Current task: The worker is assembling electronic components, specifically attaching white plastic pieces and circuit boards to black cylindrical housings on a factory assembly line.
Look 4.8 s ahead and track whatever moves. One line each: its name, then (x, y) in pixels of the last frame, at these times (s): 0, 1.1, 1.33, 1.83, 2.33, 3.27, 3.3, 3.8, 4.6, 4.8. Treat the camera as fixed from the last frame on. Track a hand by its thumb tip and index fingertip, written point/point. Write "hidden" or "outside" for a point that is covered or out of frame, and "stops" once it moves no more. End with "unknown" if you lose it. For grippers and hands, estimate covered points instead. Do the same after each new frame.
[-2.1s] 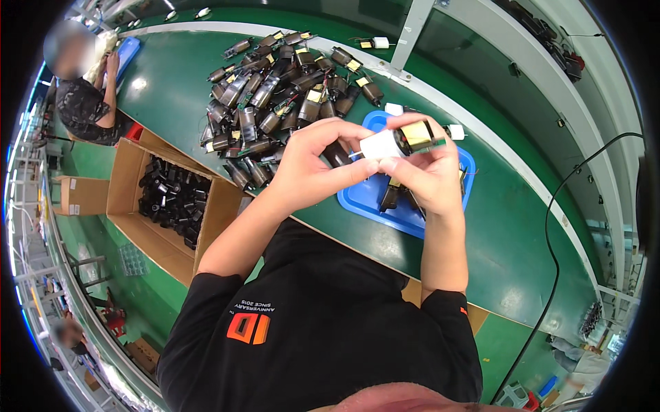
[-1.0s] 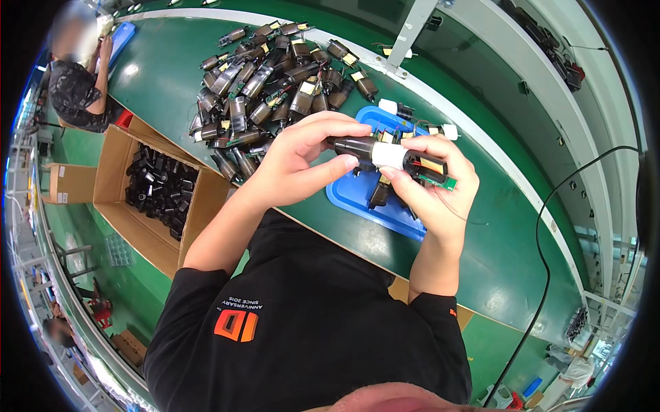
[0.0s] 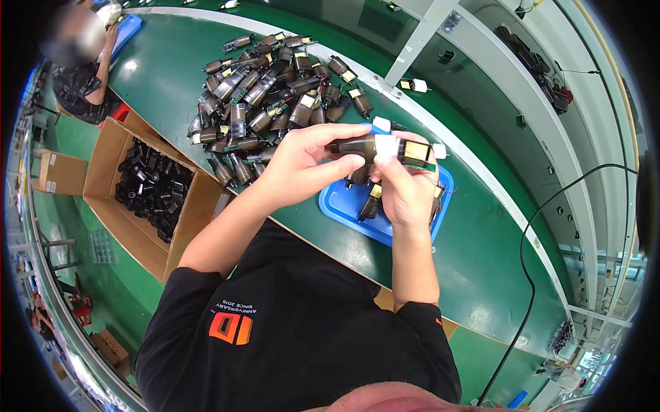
dark translucent plastic housing: (355, 148) (401, 180) (402, 183) (399, 183) (398, 178) (384, 168) (391, 169) (421, 163) (381, 162) (359, 187)
white core with battery and circuit board: (401, 150) hidden hidden hidden hidden (374, 131) (374, 129) (401, 137) (379, 136) (375, 151)
left hand: (355, 165)/(366, 132) (404, 207)/(422, 156) (406, 208)/(425, 158) (402, 206)/(421, 159) (398, 204)/(418, 155) (379, 191)/(384, 119) (380, 187)/(384, 110) (398, 182)/(407, 118) (370, 201)/(380, 122) (242, 169)/(235, 118)
right hand: (386, 158)/(399, 129) (399, 158)/(381, 142) (401, 160)/(384, 139) (402, 162)/(388, 136) (397, 158)/(383, 136) (364, 199)/(387, 137) (373, 200)/(391, 134) (427, 188)/(410, 134) (367, 190)/(384, 140) (366, 200)/(363, 167)

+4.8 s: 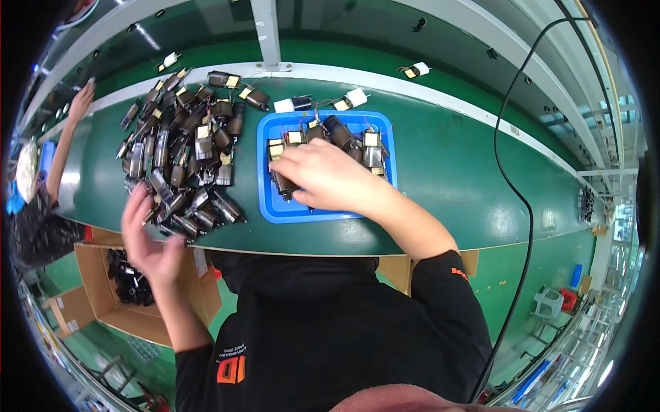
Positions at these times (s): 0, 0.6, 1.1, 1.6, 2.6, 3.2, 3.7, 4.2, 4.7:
dark translucent plastic housing: (286, 183) (284, 202) stops
white core with battery and circuit board: (279, 142) (297, 185) stops
dark translucent plastic housing: hidden hidden hidden hidden (232, 180) (268, 180) (265, 169) (332, 152) (333, 147)
white core with battery and circuit board: (416, 70) (426, 64) (375, 47) (359, 71) (292, 173) (288, 175) (279, 157) hidden hidden
left hand: (175, 236)/(145, 198) (184, 278)/(174, 269) (195, 276)/(189, 268) (195, 290)/(190, 286) (222, 215)/(201, 159) (254, 202)/(252, 168) (258, 199)/(250, 153) (307, 184)/(295, 135) (310, 180)/(299, 132)
right hand: (299, 191)/(277, 164) (413, 63)/(428, 71) (381, 54)/(376, 39) (371, 82)/(363, 57) (292, 192)/(295, 158) (288, 184)/(280, 163) (273, 171)/(268, 150) (311, 130)/(281, 118) (308, 129)/(289, 117)

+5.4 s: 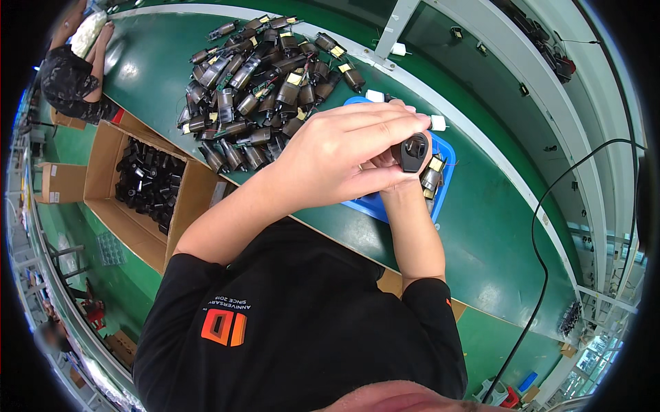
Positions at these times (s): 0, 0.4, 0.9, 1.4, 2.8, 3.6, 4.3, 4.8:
dark translucent plastic housing: (414, 151) (410, 151) (383, 147) (385, 129) (375, 178) stops
white core with battery and circuit board: hidden hidden hidden (364, 100) (374, 160) stops
dark translucent plastic housing: hidden hidden hidden hidden hidden (313, 148) (339, 140) (337, 126)
white core with battery and circuit board: (395, 48) (395, 48) (395, 48) (395, 48) (478, 112) (405, 149) (392, 135) (379, 127)
left hand: (402, 170)/(423, 125) (394, 165)/(418, 121) (372, 145)/(391, 105) (372, 171)/(366, 74) (167, 179)/(160, 182) (303, 172)/(308, 123) (331, 157)/(344, 120) (330, 139)/(340, 97)
right hand: (415, 129)/(400, 105) (420, 133)/(400, 105) (367, 161)/(384, 92) (378, 162)/(375, 102) (453, 117)/(469, 99) (377, 165)/(396, 126) (369, 149)/(379, 120) (366, 146)/(379, 106)

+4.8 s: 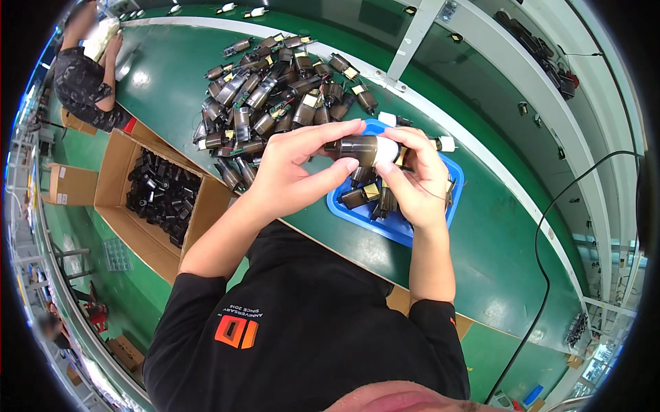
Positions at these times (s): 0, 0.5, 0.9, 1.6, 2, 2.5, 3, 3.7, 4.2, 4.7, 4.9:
dark translucent plastic housing: (355, 150) (392, 193) (407, 199) (372, 147) (394, 185) (404, 193) (406, 183) (406, 183) (406, 183) hidden hidden
white core with battery and circuit board: (395, 153) hidden hidden (376, 116) (398, 144) hidden hidden hidden hidden hidden hidden
dark translucent plastic housing: hidden hidden hidden hidden hidden hidden hidden hidden (311, 186) (358, 167) (361, 169)
white core with battery and circuit board: (442, 144) (442, 144) (442, 144) (442, 144) (442, 144) (442, 144) (440, 146) (493, 148) (444, 168) (411, 171) (412, 168)
left hand: (348, 164)/(358, 124) (388, 219)/(415, 153) (405, 211)/(424, 170) (376, 193)/(386, 179) (384, 206)/(391, 105) (168, 152)/(162, 143) (202, 217)/(200, 206) (143, 159)/(144, 149) (343, 197)/(320, 158) (352, 183)/(371, 149) (357, 184)/(376, 151)
right hand: (382, 170)/(394, 132) (414, 178)/(408, 160) (417, 173)/(410, 160) (399, 194)/(427, 129) (376, 218)/(397, 153) (404, 205)/(405, 174) (448, 149)/(437, 130) (482, 152)/(496, 131) (427, 188)/(454, 145) (397, 187)/(417, 157) (396, 182)/(415, 151)

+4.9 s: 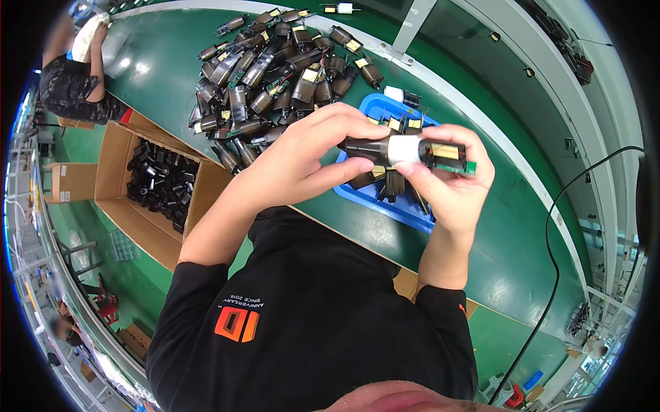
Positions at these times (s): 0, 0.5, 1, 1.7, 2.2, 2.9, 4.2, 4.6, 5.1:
dark translucent plastic housing: (367, 150) (359, 131) (420, 171) (417, 180) (414, 180) (415, 179) (415, 152) (409, 166) (423, 154)
white core with battery and circuit board: (425, 152) (406, 131) hidden hidden hidden hidden (383, 121) (388, 133) (390, 126)
left hand: (363, 167)/(384, 131) (361, 153)/(370, 90) (411, 186)/(442, 145) (407, 191)/(441, 153) (409, 192)/(442, 154) (404, 194)/(442, 152) (390, 181)/(398, 72) (405, 210)/(408, 108) (378, 150)/(405, 100)
right hand: (405, 166)/(427, 132) (411, 143)/(413, 105) (422, 142)/(408, 118) (419, 147)/(415, 133) (418, 151)/(408, 130) (417, 148)/(406, 126) (420, 189)/(392, 104) (410, 201)/(401, 119) (439, 187)/(395, 108)

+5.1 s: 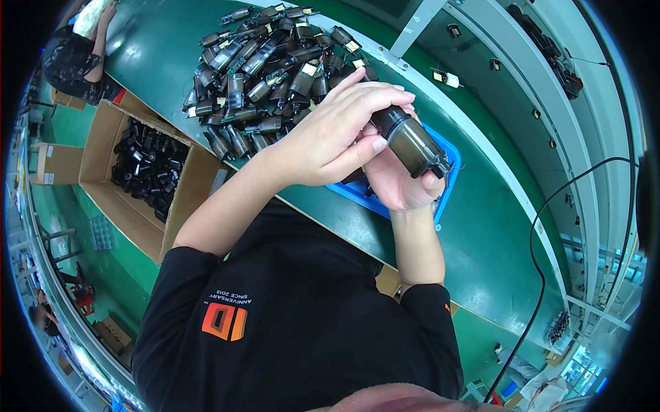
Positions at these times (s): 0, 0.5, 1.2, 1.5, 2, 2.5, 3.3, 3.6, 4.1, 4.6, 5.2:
dark translucent plastic housing: (417, 147) (406, 157) (382, 168) (369, 156) stops
white core with battery and circuit board: (388, 118) (391, 120) (390, 148) (369, 135) (369, 135) (369, 135) (369, 135) hidden hidden hidden hidden
dark translucent plastic housing: hidden hidden hidden hidden hidden hidden (306, 139) (344, 138) (356, 144) (360, 131) (359, 122)
white core with battery and circuit board: (447, 78) (447, 78) (447, 78) (478, 103) (466, 105) (495, 90) (488, 118) (489, 112) (442, 115) (427, 109) (411, 109)
left hand: (374, 141)/(404, 95) (396, 197)/(406, 99) (151, 168)/(148, 161) (186, 160)/(185, 148) (227, 94)/(229, 83) (172, 106)/(175, 93) (313, 160)/(315, 112) (334, 161)/(368, 124) (360, 165)/(380, 128) (363, 152)/(381, 112) (369, 138)/(366, 108)
right hand: (431, 178)/(392, 102) (405, 196)/(398, 123) (390, 187)/(392, 155) (482, 107)/(479, 90) (457, 110)/(459, 106) (457, 87)/(468, 76) (428, 168)/(458, 130) (395, 176)/(421, 142) (390, 159)/(410, 129) (394, 141)/(406, 113) (394, 129)/(397, 98)

